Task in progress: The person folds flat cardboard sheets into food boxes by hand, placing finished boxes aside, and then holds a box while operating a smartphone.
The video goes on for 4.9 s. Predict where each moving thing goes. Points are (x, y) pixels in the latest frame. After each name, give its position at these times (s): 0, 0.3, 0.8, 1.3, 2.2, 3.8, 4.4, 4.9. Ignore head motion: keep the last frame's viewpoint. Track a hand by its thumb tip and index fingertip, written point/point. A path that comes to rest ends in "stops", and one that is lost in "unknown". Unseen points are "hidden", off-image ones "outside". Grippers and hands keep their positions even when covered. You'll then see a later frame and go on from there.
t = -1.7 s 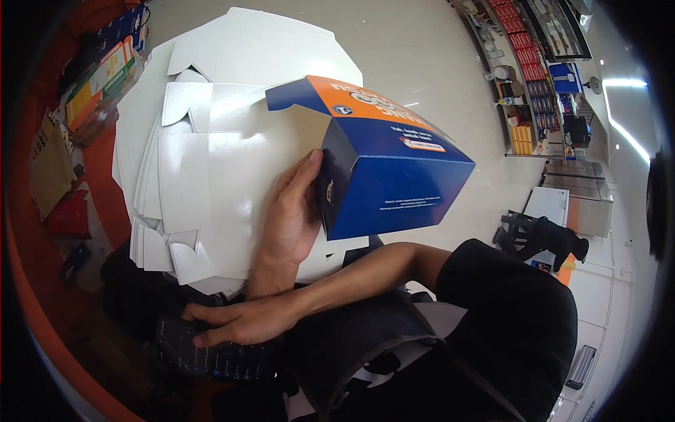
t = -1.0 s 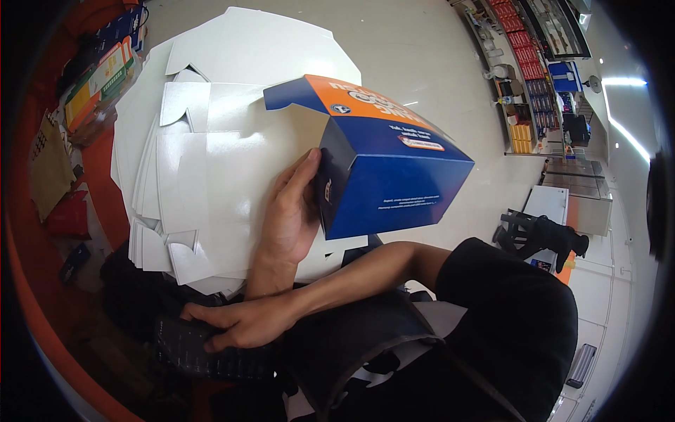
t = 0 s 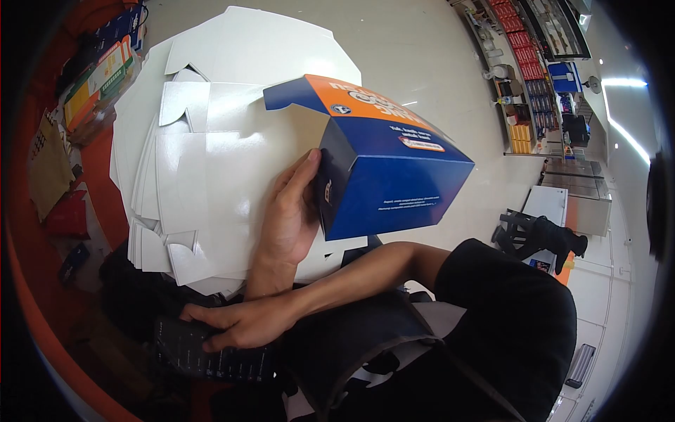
right hand: (206, 353)/(184, 333) (198, 349)/(182, 334) (193, 343)/(184, 333) (231, 370)/(183, 333) (207, 357)/(182, 334) (194, 341)/(185, 332) (201, 348)/(184, 331) (205, 354)/(184, 333)

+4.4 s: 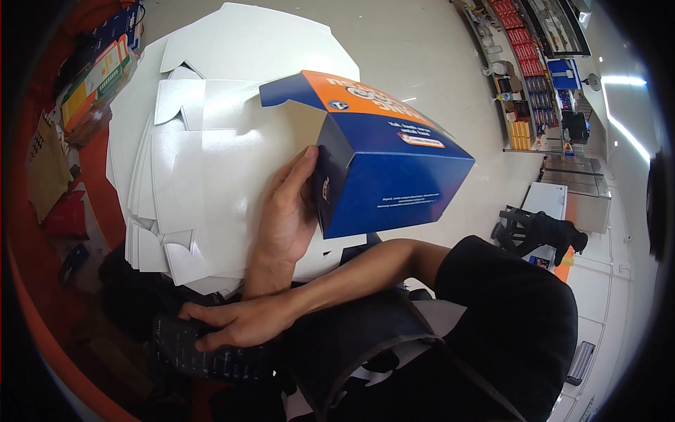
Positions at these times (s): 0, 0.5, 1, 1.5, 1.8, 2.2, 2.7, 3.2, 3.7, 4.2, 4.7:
right hand: (200, 349)/(182, 331) (203, 355)/(182, 334) (214, 357)/(182, 333) (208, 357)/(184, 335) (214, 358)/(182, 334) (203, 352)/(180, 330) (217, 358)/(181, 329) (209, 356)/(185, 334) (216, 357)/(184, 330) (209, 357)/(182, 333) (218, 359)/(184, 332)

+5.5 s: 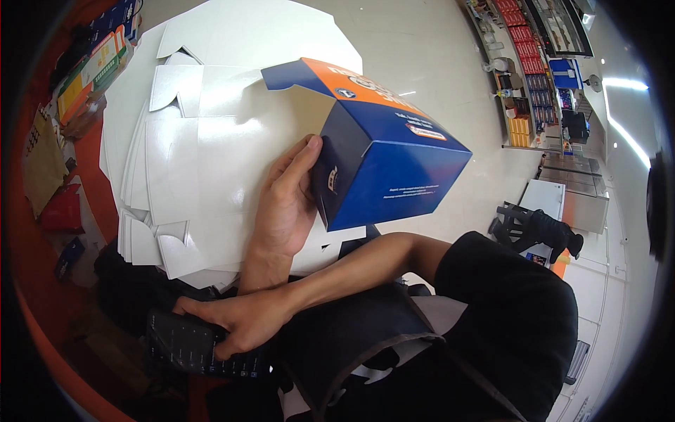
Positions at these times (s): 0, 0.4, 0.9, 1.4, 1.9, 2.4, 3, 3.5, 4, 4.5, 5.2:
right hand: (216, 359)/(178, 329) (186, 349)/(184, 334) (175, 334)/(184, 337) (200, 362)/(172, 326) (234, 361)/(164, 311) (232, 358)/(159, 306) (239, 363)/(162, 310) (234, 357)/(162, 310) (203, 361)/(161, 312) (188, 346)/(165, 311) (190, 351)/(163, 316)

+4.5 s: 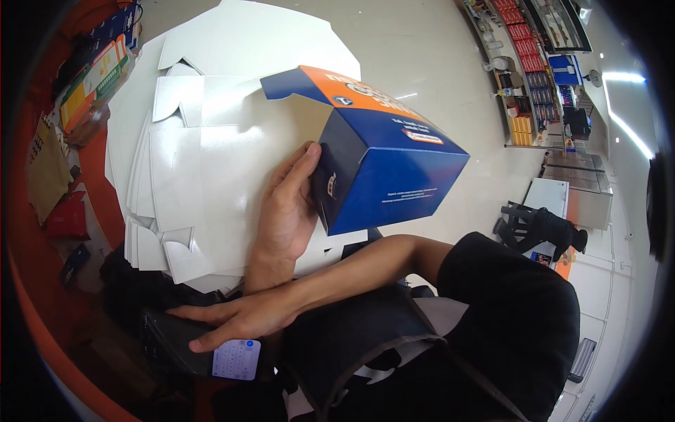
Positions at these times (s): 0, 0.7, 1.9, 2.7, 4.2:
right hand: (194, 348)/(172, 315) (196, 352)/(170, 320) (238, 368)/(170, 316) (245, 364)/(170, 319) (201, 358)/(170, 333)

